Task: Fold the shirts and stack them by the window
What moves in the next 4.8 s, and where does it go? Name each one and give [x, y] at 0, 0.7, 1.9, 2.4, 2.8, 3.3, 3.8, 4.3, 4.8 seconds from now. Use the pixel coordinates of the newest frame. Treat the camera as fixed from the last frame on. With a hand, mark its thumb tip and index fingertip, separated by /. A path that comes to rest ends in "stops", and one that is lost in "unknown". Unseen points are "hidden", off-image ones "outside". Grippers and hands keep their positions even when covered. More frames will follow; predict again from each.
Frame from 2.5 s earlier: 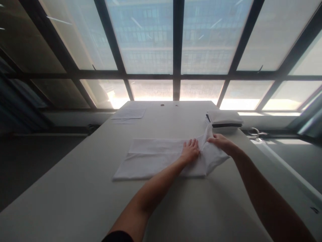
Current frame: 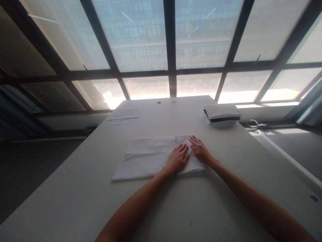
left hand: [189, 156]/[189, 146] [188, 155]/[188, 146] [188, 157]/[187, 145] [183, 154]/[181, 145] [184, 155]/[181, 145] [182, 152]/[180, 144] [197, 164]/[196, 152] [191, 177]/[193, 164] [187, 175]/[192, 168]
right hand: [192, 146]/[188, 139] [208, 174]/[205, 157] [179, 144]/[179, 137] [186, 138]/[185, 134] [194, 165]/[192, 153] [184, 141]/[183, 136] [196, 136]/[196, 132] [186, 143]/[184, 137] [177, 136]/[178, 138]

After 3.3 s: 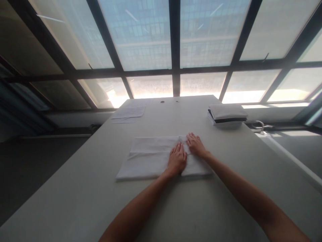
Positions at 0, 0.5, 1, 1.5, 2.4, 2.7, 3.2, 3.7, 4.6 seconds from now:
white shirt: [164, 157] [164, 157] [164, 157] [164, 157] [164, 157] [164, 157] [167, 158] [169, 157] [180, 156]
left hand: [186, 153]/[184, 145] [202, 165]/[200, 153] [194, 179]/[197, 165] [191, 176]/[196, 169] [183, 179]/[186, 161] [146, 156]/[143, 148] [131, 158]/[124, 155] [134, 156]/[133, 156] [176, 162]/[177, 151]
right hand: [188, 141]/[187, 136] [200, 136]/[200, 132] [190, 143]/[187, 138] [181, 136]/[181, 137] [182, 144]/[181, 138] stops

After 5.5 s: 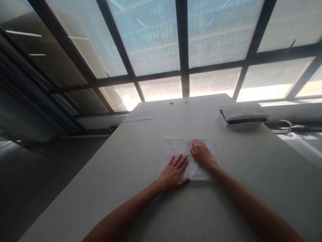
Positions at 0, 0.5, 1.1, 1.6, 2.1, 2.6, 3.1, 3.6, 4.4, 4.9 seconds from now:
white shirt: [188, 160] [189, 160] [188, 159] [188, 159] [188, 159] [190, 159] [188, 158] [182, 157] [174, 163] [172, 160]
left hand: [190, 180]/[190, 161] [188, 147]/[188, 141] [184, 148]/[183, 141] [180, 147]/[174, 140] [199, 163]/[195, 149] [196, 163]/[196, 151] [193, 163]/[190, 151] [188, 173]/[189, 160] [164, 150]/[170, 152] [167, 156]/[167, 151]
right hand: [191, 148]/[191, 140] [195, 146]/[191, 140] [194, 147]/[190, 141] [194, 147]/[191, 141] [199, 145]/[193, 139] [215, 149]/[214, 151] [207, 152]/[204, 148] [194, 146]/[191, 143] [166, 150]/[167, 149] [175, 144]/[175, 138]

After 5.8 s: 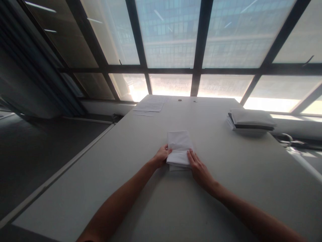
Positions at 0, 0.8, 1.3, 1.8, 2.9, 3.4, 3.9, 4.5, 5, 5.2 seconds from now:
left hand: [176, 149]/[176, 146] [172, 147]/[164, 133] [188, 137]/[187, 131] [192, 167]/[190, 152] [163, 153]/[172, 147] [185, 147]/[183, 138] [196, 157]/[193, 145] [192, 155]/[193, 147] [191, 166]/[192, 154] [188, 166]/[192, 157]
right hand: [197, 167]/[187, 150] [201, 165]/[192, 152] [202, 169]/[191, 158] [202, 158]/[194, 152] [196, 137]/[195, 137] [203, 159]/[197, 157] [202, 166]/[195, 166] [195, 178]/[188, 176] [192, 181]/[187, 178] [191, 182]/[186, 177]

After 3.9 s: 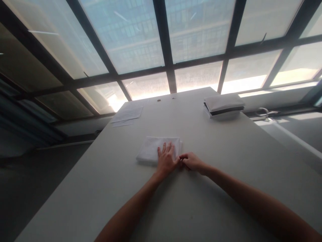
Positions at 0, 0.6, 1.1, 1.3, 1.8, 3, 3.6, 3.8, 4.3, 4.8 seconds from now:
white shirt: [160, 151] [163, 151] [164, 151] [164, 151] [164, 150] [161, 156] [163, 155] [165, 155] [166, 152] [163, 149]
left hand: [178, 156]/[174, 145] [174, 154]/[174, 147] [174, 166]/[174, 154] [171, 167]/[174, 157] [168, 168]/[173, 161] [161, 159]/[164, 151] [166, 151]/[164, 142] [169, 156]/[165, 145] [178, 169]/[179, 157] [159, 157]/[163, 153]
right hand: [184, 164]/[178, 165] [179, 177]/[173, 178] [176, 181]/[172, 180] [176, 183]/[171, 179] [182, 166]/[179, 166] [166, 158]/[164, 147] [168, 155]/[165, 146] [164, 146]/[160, 140] [161, 134]/[160, 132] [176, 138]/[176, 136]

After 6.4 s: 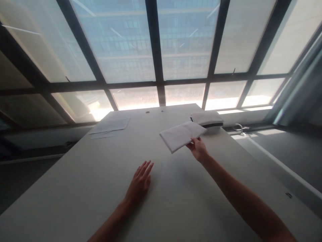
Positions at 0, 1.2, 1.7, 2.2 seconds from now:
white shirt: [182, 135] [206, 116] stops
left hand: [147, 175]/[154, 163] [150, 176]/[152, 165] [168, 160]/[167, 151] [168, 162]/[168, 152]
right hand: [190, 137]/[193, 134] [207, 130]/[206, 126] [170, 159]/[170, 150] [168, 162]/[167, 152]

